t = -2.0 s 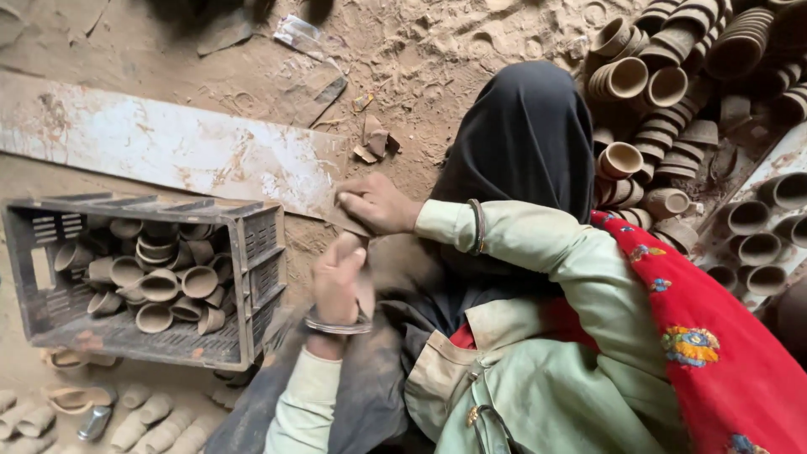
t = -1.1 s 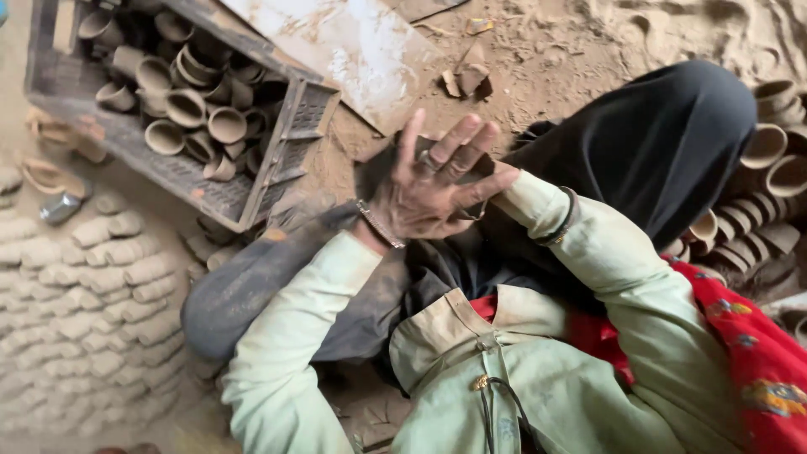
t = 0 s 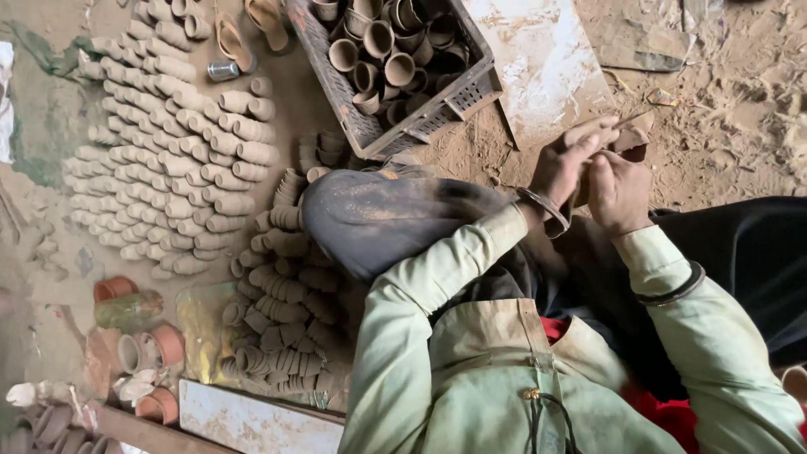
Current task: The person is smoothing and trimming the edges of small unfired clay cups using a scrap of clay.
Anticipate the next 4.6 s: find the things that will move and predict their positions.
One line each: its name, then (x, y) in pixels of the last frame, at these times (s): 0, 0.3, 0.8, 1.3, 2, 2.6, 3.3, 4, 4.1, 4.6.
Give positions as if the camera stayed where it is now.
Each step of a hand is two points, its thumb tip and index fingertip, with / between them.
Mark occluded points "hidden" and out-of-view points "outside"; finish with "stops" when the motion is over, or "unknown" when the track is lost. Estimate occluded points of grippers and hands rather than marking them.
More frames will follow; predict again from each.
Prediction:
small ribbed clay cup: hidden hidden (572, 178) hidden hidden hidden hidden hidden hidden outside
flat clay-colored smoothing scrap: (583, 136) (537, 171) (569, 140) (538, 184) (537, 200) (537, 212) (548, 183) (594, 141) (601, 135) (561, 81)
left hand: (603, 135)/(616, 119) (641, 193)/(657, 167) (575, 133)/(594, 120) (622, 173)/(637, 149) (638, 188)/(642, 172) (643, 234)/(644, 213) (647, 203)/(669, 176) (649, 166)/(664, 139) (626, 131)/(645, 124) (567, 53)/(567, 72)
right hand: (596, 158)/(590, 162) (590, 157)/(584, 147) (578, 163)/(571, 155) (599, 165)/(586, 164) (636, 207)/(620, 185) (599, 169)/(594, 161) (607, 174)/(605, 149) (597, 176)/(587, 161) (596, 181)/(587, 171) outside

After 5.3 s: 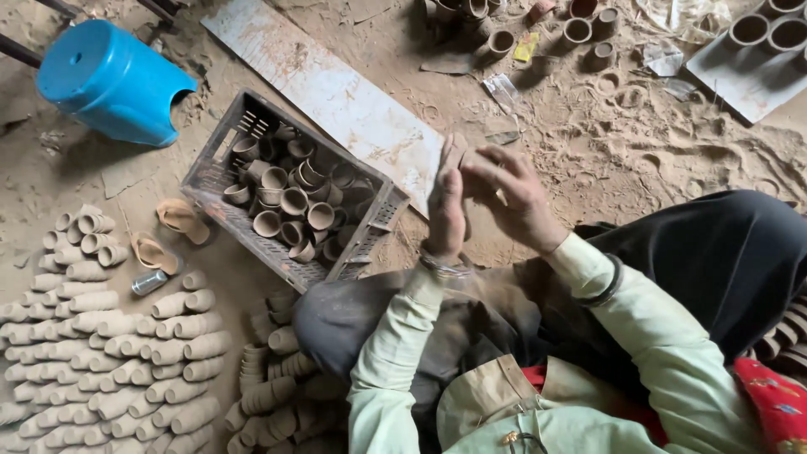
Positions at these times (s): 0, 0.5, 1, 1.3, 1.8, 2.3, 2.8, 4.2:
small ribbed clay cup: (479, 180) (519, 150) (543, 199) (536, 222) (526, 184) (521, 187) (524, 194) (524, 201)
flat clay-colored smoothing scrap: (456, 170) (417, 178) (456, 172) (462, 178) (487, 208) (484, 208) (484, 205) (506, 195)
left hand: (432, 166)/(421, 134) (421, 177)/(424, 155) (419, 166)/(438, 147) (426, 164)/(445, 145) (459, 189)/(481, 181) (461, 186)/(474, 179) (461, 194)/(475, 183) (522, 216)/(509, 174)
right hand: (479, 188)/(480, 155) (500, 173)/(503, 142) (562, 177)/(517, 186) (553, 189)/(520, 199) (553, 183)/(538, 160) (549, 186)/(536, 183) (556, 185)/(533, 176) (521, 225)/(518, 202)

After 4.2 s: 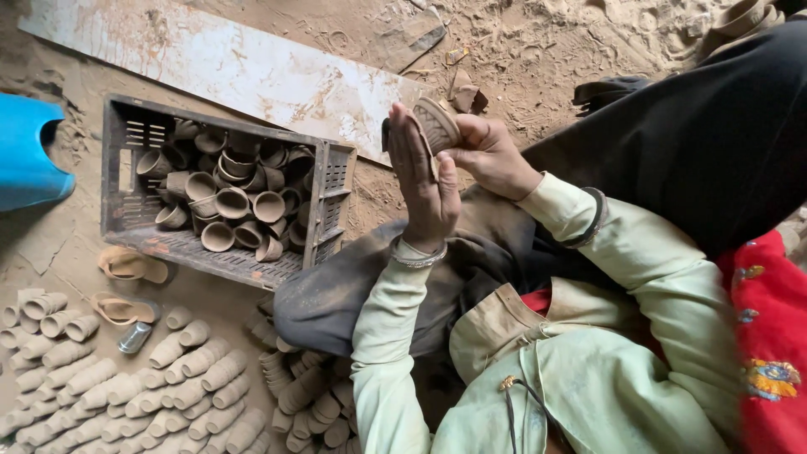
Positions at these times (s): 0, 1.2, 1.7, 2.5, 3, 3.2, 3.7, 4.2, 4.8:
small ribbed clay cup: (435, 127) (442, 125) (420, 148) (447, 115) (452, 112) (455, 108) (450, 109) (446, 114) (455, 111)
flat clay-colored smoothing scrap: (406, 136) (418, 135) (390, 137) (397, 144) (419, 122) (418, 143) (413, 130) (404, 124) (419, 119)
left hand: (432, 154)/(399, 110) (427, 148)/(398, 106) (372, 118)/(363, 74) (448, 160)/(433, 117) (440, 136)/(428, 101) (453, 145)/(440, 111) (410, 136)/(400, 102) (444, 137)/(426, 99) (449, 135)/(435, 100)
right hand: (442, 156)/(430, 130) (437, 152)/(437, 141) (432, 172)/(421, 152) (460, 135)/(443, 116) (458, 136)/(451, 116) (460, 133)/(455, 116) (463, 126)/(452, 104) (455, 139)/(449, 117) (456, 137)/(455, 118)

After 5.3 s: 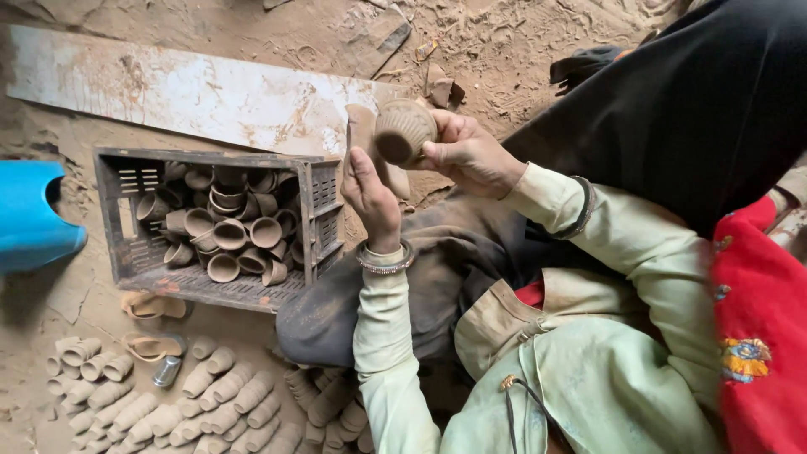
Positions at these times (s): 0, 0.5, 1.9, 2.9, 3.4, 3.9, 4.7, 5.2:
small ribbed clay cup: (405, 132) (416, 121) (399, 138) (416, 129) (424, 125) (412, 146) (406, 126) (412, 122)
flat clay-colored smoothing scrap: (368, 146) (366, 159) (332, 155) (365, 161) (371, 179) (375, 150) (359, 163) (375, 164)
left hand: (360, 151)/(369, 128) (417, 155)/(397, 123) (306, 165)/(319, 141) (416, 146)/(399, 116) (426, 154)/(410, 126) (390, 146)/(383, 124) (325, 163)/(342, 146) (354, 160)/(370, 139)
right hand: (425, 143)/(403, 120) (429, 134)/(415, 117) (433, 141)/(398, 127) (421, 155)/(417, 136) (429, 154)/(421, 134) (418, 171)/(411, 154) (438, 122)/(398, 106) (444, 100)/(409, 101)

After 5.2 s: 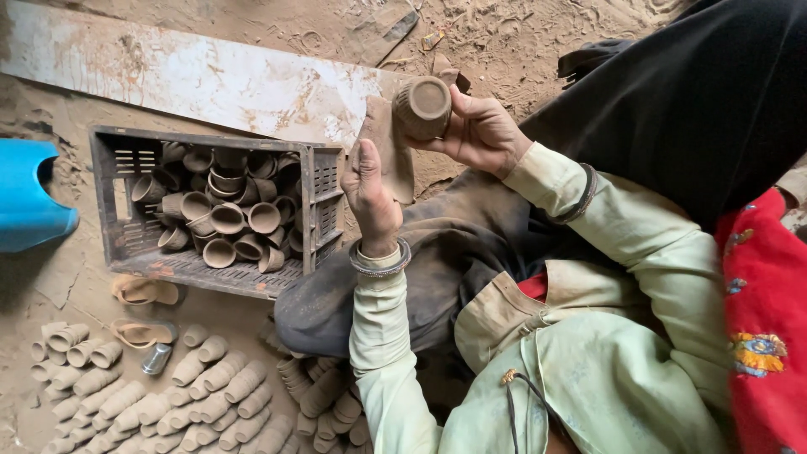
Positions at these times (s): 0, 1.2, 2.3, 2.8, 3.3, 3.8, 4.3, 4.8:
small ribbed clay cup: (422, 107) (417, 124) (427, 116) (434, 111) (413, 132) (412, 120) (409, 131) (421, 112)
flat clay-colored smoothing scrap: (383, 149) (379, 145) (370, 150) (384, 155) (353, 144) (402, 158) (382, 145) (398, 128)
left hand: (363, 143)/(379, 123) (362, 141)/(378, 119) (426, 140)/(408, 111) (437, 142)/(420, 117) (330, 142)/(348, 129) (361, 141)/(382, 123) (382, 152)/(381, 124) (367, 114)/(347, 75)
right hand: (457, 85)/(420, 85) (439, 115)/(411, 105) (443, 117)/(430, 103) (446, 110)/(433, 102) (442, 108)/(418, 109) (426, 149)/(410, 115) (426, 147)/(411, 127) (425, 141)/(417, 117)

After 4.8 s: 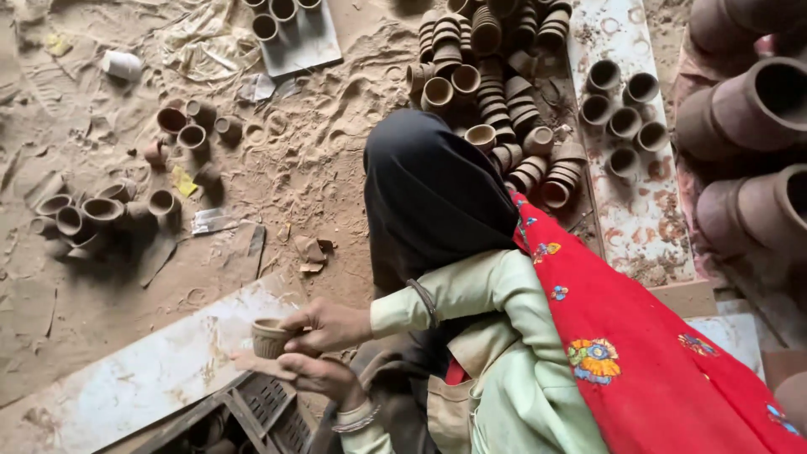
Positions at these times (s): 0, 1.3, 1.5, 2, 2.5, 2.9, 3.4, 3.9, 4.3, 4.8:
small ribbed clay cup: (274, 338) (281, 323) (288, 359) (279, 351) (299, 354) (281, 363) (295, 347) (291, 358) (288, 373) (296, 372)
flat clay-colored smoothing scrap: (262, 364) (280, 353) (259, 351) (272, 379) (275, 364) (257, 394) (268, 392) (278, 387) (264, 394) (259, 396)
left hand: (225, 381)/(197, 361) (252, 370)/(249, 339) (240, 375)/(258, 334) (274, 389)/(262, 363) (263, 384)/(276, 347) (214, 423)/(222, 370) (234, 417)/(237, 362) (244, 407)/(249, 356) (230, 420)/(239, 361) (226, 422)/(234, 366)
right hand: (291, 355)/(274, 342) (293, 344)/(285, 341) (301, 371)/(295, 369) (298, 371)/(286, 363) (314, 365)/(307, 357) (299, 353)/(274, 351) (303, 321)/(288, 329) (299, 338)/(283, 345) (315, 384)/(285, 369) (319, 378)/(293, 367)

